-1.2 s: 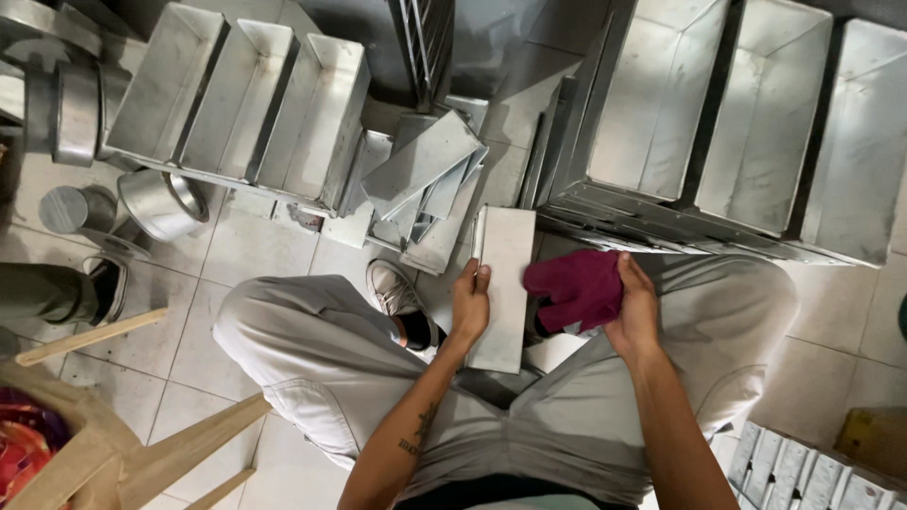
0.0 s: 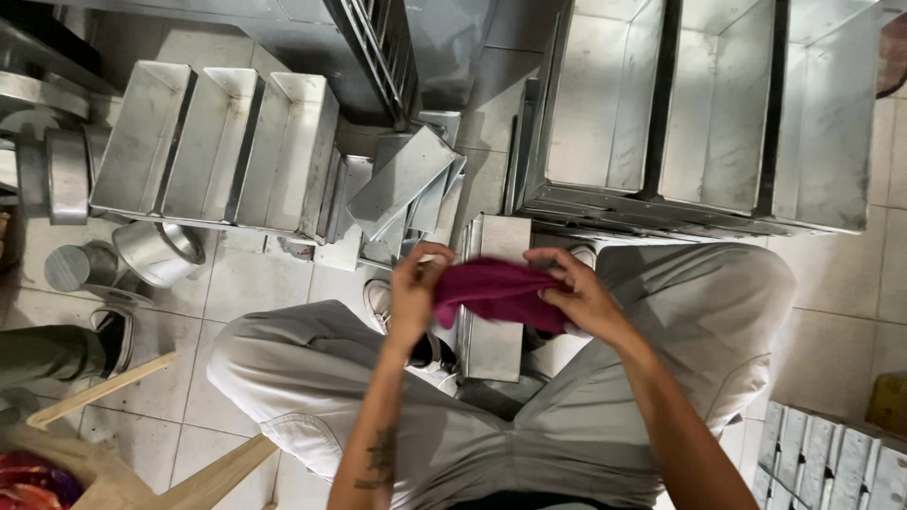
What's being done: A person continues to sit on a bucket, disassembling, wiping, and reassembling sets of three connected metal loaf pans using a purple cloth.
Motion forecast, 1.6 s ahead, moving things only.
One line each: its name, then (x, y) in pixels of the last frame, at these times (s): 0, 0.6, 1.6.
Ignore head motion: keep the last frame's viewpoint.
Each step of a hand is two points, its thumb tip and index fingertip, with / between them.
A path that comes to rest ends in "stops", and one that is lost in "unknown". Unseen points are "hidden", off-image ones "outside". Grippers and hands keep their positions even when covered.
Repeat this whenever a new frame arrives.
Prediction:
purple cloth: (500, 293) (544, 325) (570, 366)
left hand: (453, 267)/(465, 268) (506, 329)/(508, 296) (555, 352)/(557, 342)
right hand: (534, 311)/(527, 265) (558, 311)/(564, 310) (600, 365)/(589, 370)

